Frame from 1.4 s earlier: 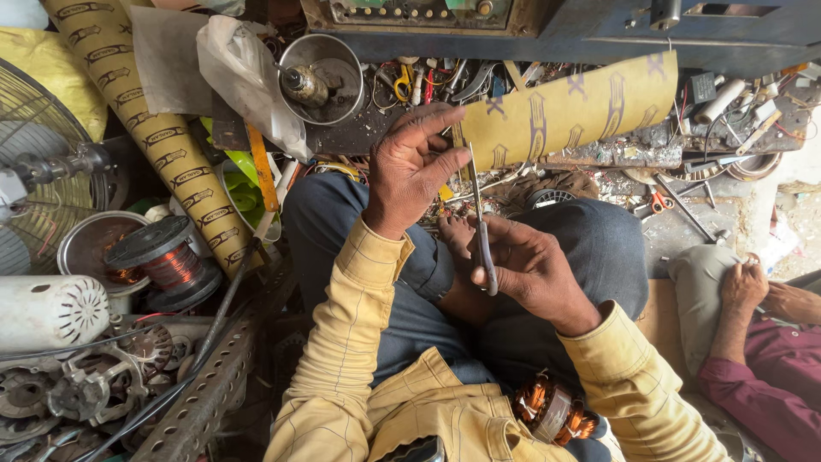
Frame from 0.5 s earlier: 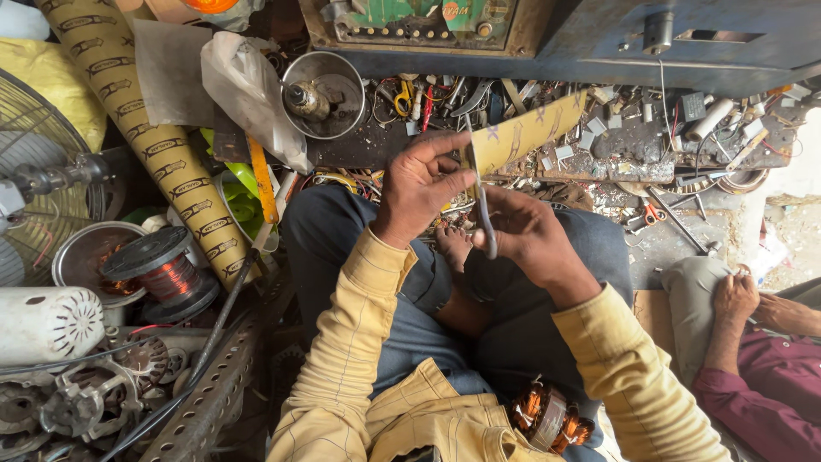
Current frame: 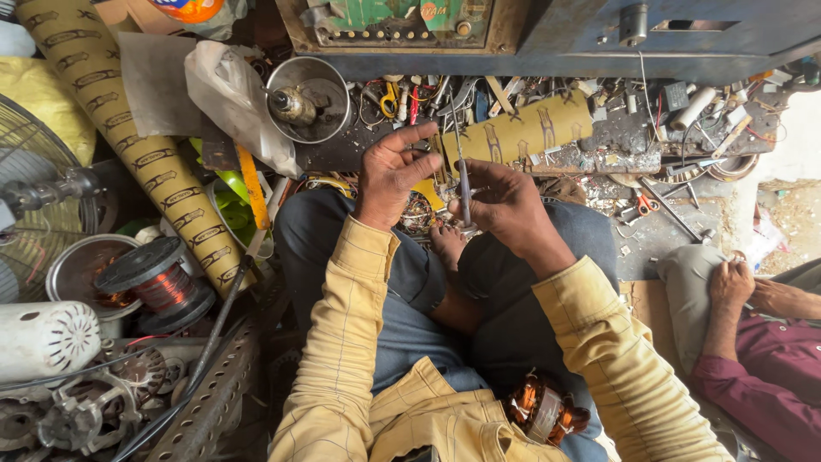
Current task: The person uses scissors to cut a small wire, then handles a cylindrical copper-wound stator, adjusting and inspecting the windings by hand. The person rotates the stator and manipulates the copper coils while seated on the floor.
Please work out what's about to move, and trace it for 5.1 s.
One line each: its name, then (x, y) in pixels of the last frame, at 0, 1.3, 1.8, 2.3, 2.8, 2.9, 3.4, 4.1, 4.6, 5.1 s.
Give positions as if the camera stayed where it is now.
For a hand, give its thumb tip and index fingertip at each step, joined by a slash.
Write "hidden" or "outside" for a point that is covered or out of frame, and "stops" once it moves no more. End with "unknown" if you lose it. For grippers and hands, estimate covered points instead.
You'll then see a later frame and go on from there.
grey-handled scissors: (462, 167) (492, 167) (484, 179) (452, 229) (472, 209) (474, 211) (478, 208) (471, 207) (485, 203) (500, 198)
small yellow insulation paper piece: hidden (459, 165) (450, 180) (413, 158) (454, 169) (456, 170) (464, 176) (454, 176) (378, 131) (447, 234)
left hand: (439, 159)/(435, 125) (452, 195)/(447, 187) (439, 188)/(437, 175) (397, 154)/(402, 139) (437, 172)/(435, 161) (439, 172)/(437, 162) (450, 185)/(453, 170) (439, 172)/(443, 164) (376, 134)/(371, 120) (453, 242)/(456, 228)
right hand: (454, 206)/(452, 166) (470, 232)/(483, 169) (468, 238)/(475, 175) (486, 295)/(450, 244) (502, 269)/(455, 209) (501, 268)/(459, 213) (511, 272)/(464, 206) (509, 262)/(459, 209) (473, 255)/(466, 213) (470, 244)/(483, 203)

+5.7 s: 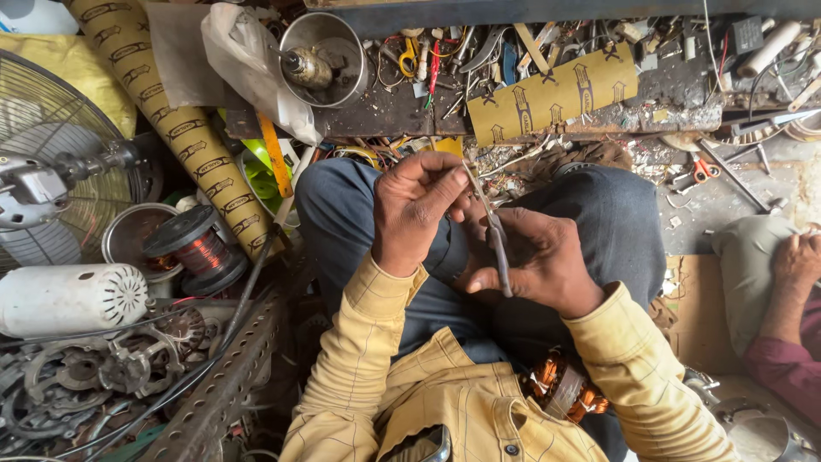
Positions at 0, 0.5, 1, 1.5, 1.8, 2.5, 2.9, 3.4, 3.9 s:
grey-handled scissors: (491, 222) (494, 218) (522, 194) (525, 186) (482, 187) (469, 165) (522, 69) hidden hidden
small yellow insulation paper piece: (462, 168) (466, 167) (417, 134) (382, 111) hidden hidden hidden hidden hidden
left hand: (459, 174)/(465, 167) (460, 171)/(464, 165) (420, 161)/(427, 149) (380, 115)/(380, 85) (458, 181)/(471, 176) (466, 176)/(466, 150) (443, 162)/(443, 144) (464, 175)/(461, 161) (561, 242)/(571, 232)
right hand: (480, 283)/(478, 221) (471, 274)/(480, 226) (488, 240)/(502, 198) (484, 234)/(503, 185) (465, 236)/(496, 204) (471, 201)/(491, 160) (528, 125)/(545, 121) (521, 128)/(515, 108) (589, 258)/(584, 225)

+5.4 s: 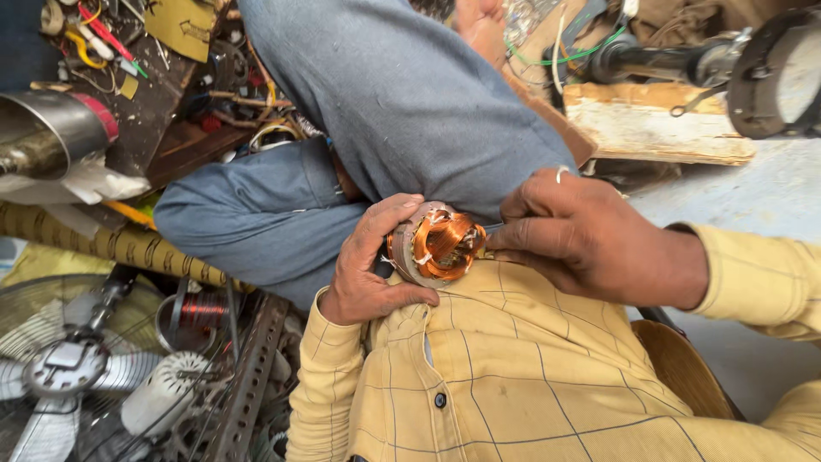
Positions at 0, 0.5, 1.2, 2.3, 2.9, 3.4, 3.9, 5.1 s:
copper-wound stator: (436, 244) (434, 243) (435, 246) (431, 246) (436, 250) (440, 295) (440, 251) (436, 251)
left hand: (438, 305)/(413, 206) (443, 309)/(415, 209) (445, 311)/(416, 210) (443, 309)/(416, 210) (444, 312)/(419, 213) (415, 293)/(435, 224) (394, 253)/(403, 231) (427, 252)/(423, 220)
right hand: (513, 264)/(494, 242) (481, 267)/(473, 238) (476, 263)/(480, 247) (480, 266)/(472, 251) (498, 274)/(467, 258) (474, 281)/(446, 237) (491, 265)/(465, 215) (491, 275)/(475, 246)

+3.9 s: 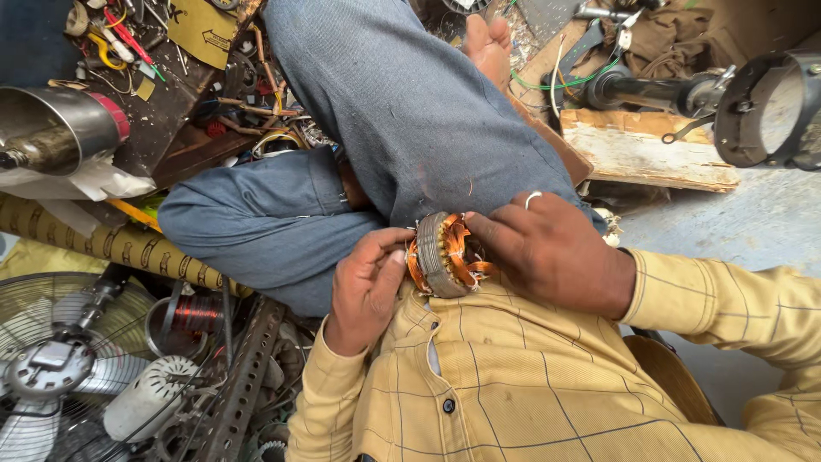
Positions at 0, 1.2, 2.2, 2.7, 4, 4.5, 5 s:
left hand: (400, 255)/(409, 235) (431, 255)/(428, 225) (436, 250)/(420, 218) (430, 244)/(423, 214) (438, 241)/(425, 232) (434, 239)/(422, 238) (431, 246)/(424, 246)
right hand: (494, 269)/(471, 219) (494, 279)/(478, 250) (496, 300)/(454, 275) (481, 303)/(451, 280) (486, 253)/(488, 230) (487, 264)/(478, 228) (475, 260)/(477, 249)

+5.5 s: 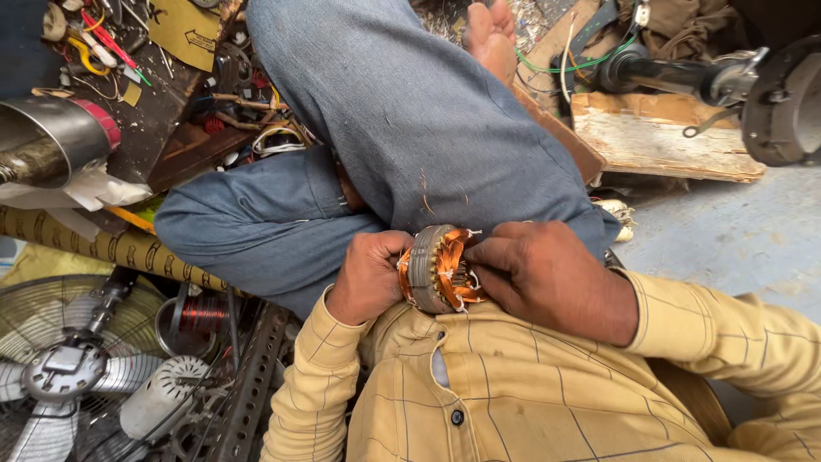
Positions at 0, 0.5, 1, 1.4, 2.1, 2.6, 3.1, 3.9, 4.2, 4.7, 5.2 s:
left hand: (431, 268)/(426, 261) (433, 258)/(425, 252) (433, 260)/(426, 248) (419, 265)/(425, 251) (426, 257)/(422, 241) (422, 249)/(420, 245) (423, 242)/(419, 239) (417, 246)/(418, 238) (421, 247)/(420, 240) (423, 253)/(424, 244) (423, 257)/(424, 248)
right hand: (478, 277)/(473, 258) (474, 271)/(476, 248) (484, 283)/(478, 258) (476, 279)/(473, 253) (478, 273)/(473, 253) (464, 258)/(472, 245) (478, 276)/(473, 256) (471, 272)/(463, 248) (500, 281)/(453, 252) (509, 280)/(464, 250) (503, 271)/(462, 252)

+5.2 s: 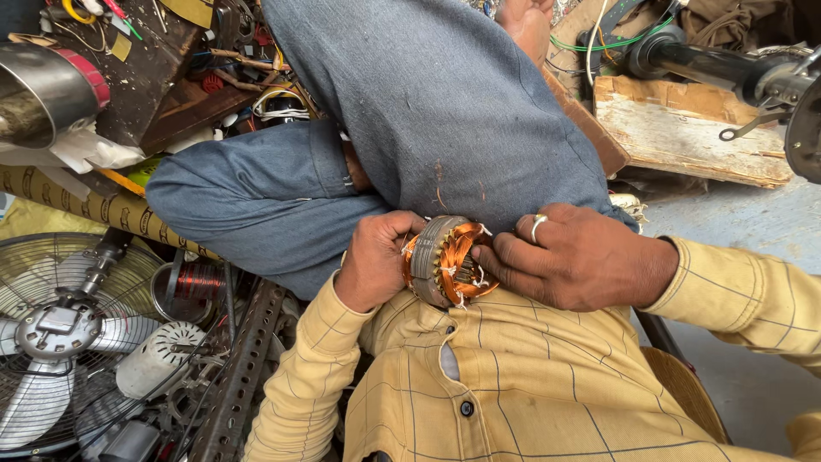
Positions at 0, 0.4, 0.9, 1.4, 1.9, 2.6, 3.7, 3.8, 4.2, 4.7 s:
copper-wound stator: (446, 262) (445, 259) (438, 264) (420, 283) (423, 269) (392, 296) (509, 403) stops
small yellow insulation paper piece: (121, 47) (121, 47) (121, 47) (121, 47) hidden hidden hidden hidden (493, 145) (500, 172)
left hand: (435, 248)/(436, 239) (432, 234)/(426, 231) (434, 237)/(433, 229) (256, 159)/(241, 132) (175, 94)/(127, 81) (177, 76)/(198, 67) (504, 166)/(499, 150) (505, 169)/(503, 155) (504, 174)/(498, 164) (501, 224)/(492, 188)
right hand: (520, 272)/(480, 250) (518, 283)/(484, 251) (516, 284)/(481, 251) (524, 275)/(485, 254) (523, 267)/(489, 245) (491, 276)/(445, 243) (523, 184)/(523, 150) (523, 191)/(527, 163) (534, 194)/(531, 182) (529, 220)/(531, 201)

